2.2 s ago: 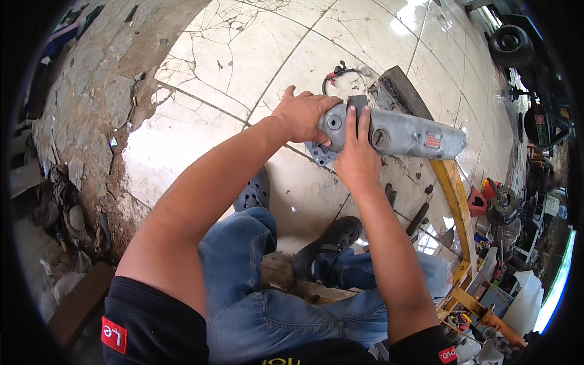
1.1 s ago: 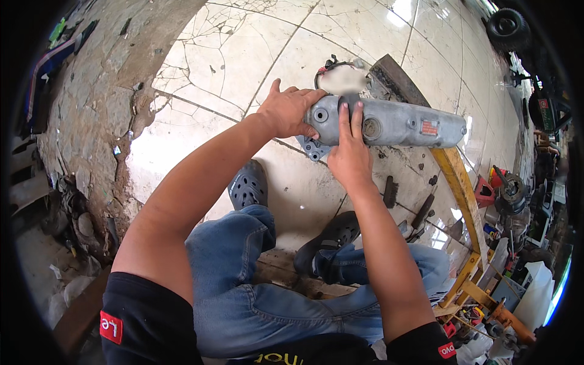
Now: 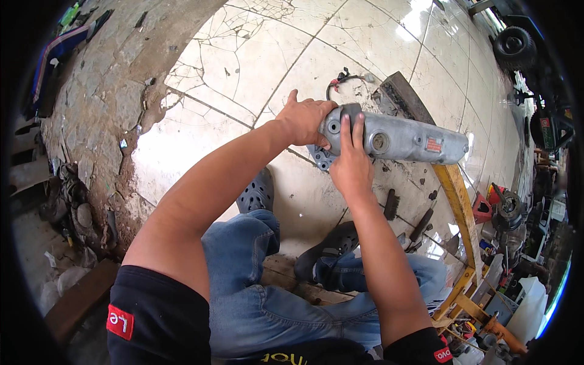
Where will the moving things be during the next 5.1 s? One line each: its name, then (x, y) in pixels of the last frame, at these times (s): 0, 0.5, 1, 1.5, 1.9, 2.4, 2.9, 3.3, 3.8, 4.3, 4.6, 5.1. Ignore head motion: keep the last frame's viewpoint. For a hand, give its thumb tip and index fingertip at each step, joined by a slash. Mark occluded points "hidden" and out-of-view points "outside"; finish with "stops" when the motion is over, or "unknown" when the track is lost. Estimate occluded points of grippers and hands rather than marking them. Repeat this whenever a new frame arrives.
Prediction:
dark gray sandpaper piece: (350, 112) (351, 115) (350, 126) (350, 115) (364, 125) (356, 141) (378, 115) (406, 131) (407, 122) (427, 120) (382, 113) (394, 111)
left hand: (325, 148)/(333, 107) (325, 147)/(333, 108) (324, 146)/(333, 108) (324, 147)/(333, 109) (323, 147)/(332, 108) (324, 147)/(331, 107) (320, 147)/(329, 107) (317, 146)/(327, 106) (316, 147)/(326, 106) stops
right hand: (345, 159)/(348, 118) (347, 169)/(347, 126) (341, 169)/(350, 128) (337, 158)/(354, 120) (348, 170)/(359, 131) (343, 177)/(353, 138) (381, 163)/(385, 123) (387, 175)/(397, 137) (387, 163)/(399, 127) (411, 141)/(417, 117) (381, 137)/(382, 112) (400, 149)/(398, 117)

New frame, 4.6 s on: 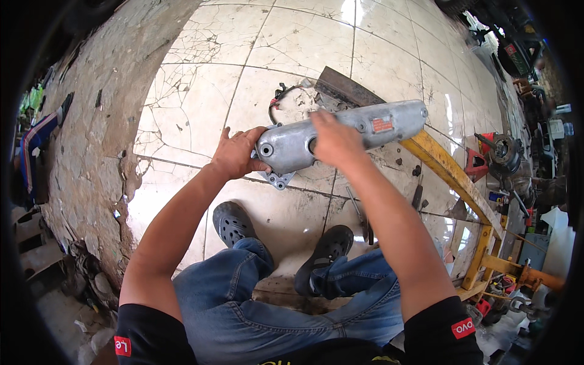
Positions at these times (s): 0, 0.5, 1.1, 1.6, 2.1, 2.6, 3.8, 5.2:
dark gray sandpaper piece: (320, 114) (333, 107) (389, 102) (355, 106) (352, 126) (344, 138) (355, 173) (338, 221)
thin metal scraping tool: (354, 203) (354, 203) (354, 203) (354, 203) (354, 203) (354, 203) (354, 203) (321, 174)
left hand: (266, 173)/(264, 131) (265, 172)/(263, 132) (266, 171)/(264, 131) (265, 172)/(263, 129) (264, 170)/(264, 129) (267, 168)/(266, 127) (251, 165)/(255, 117) (223, 184)/(205, 144)
right hand: (327, 138)/(322, 113) (351, 142)/(340, 112) (384, 139)/(381, 106) (356, 150)/(347, 114) (352, 171)/(346, 135) (345, 180)/(338, 142) (363, 188)/(363, 180) (306, 172)/(303, 162)

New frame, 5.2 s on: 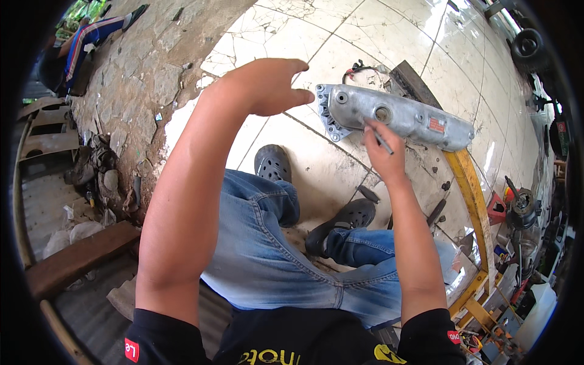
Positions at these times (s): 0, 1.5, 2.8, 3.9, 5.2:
thin metal scraping tool: (379, 138) (428, 145) (407, 161) (375, 160) (372, 155)
left hand: (311, 97)/(302, 65) (305, 96)/(298, 72) (323, 98)/(320, 72) (336, 106)/(343, 73) (358, 124)/(363, 81)
right hand: (368, 129)/(368, 121) (412, 127)/(410, 122) (405, 143)/(399, 134) (374, 154)/(370, 149) (365, 168)/(369, 158)

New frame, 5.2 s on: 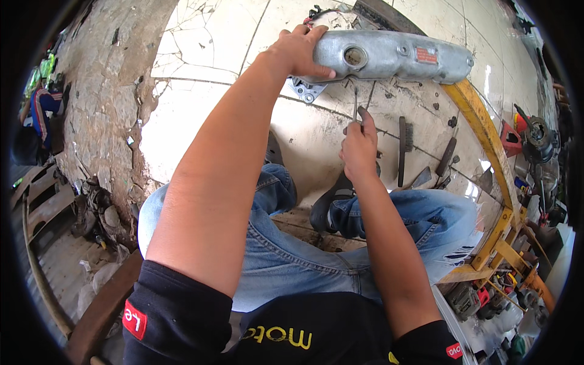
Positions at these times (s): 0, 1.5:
thin metal scraping tool: (356, 108) (344, 108)
right hand: (351, 125)/(354, 112) (335, 121)/(337, 108)

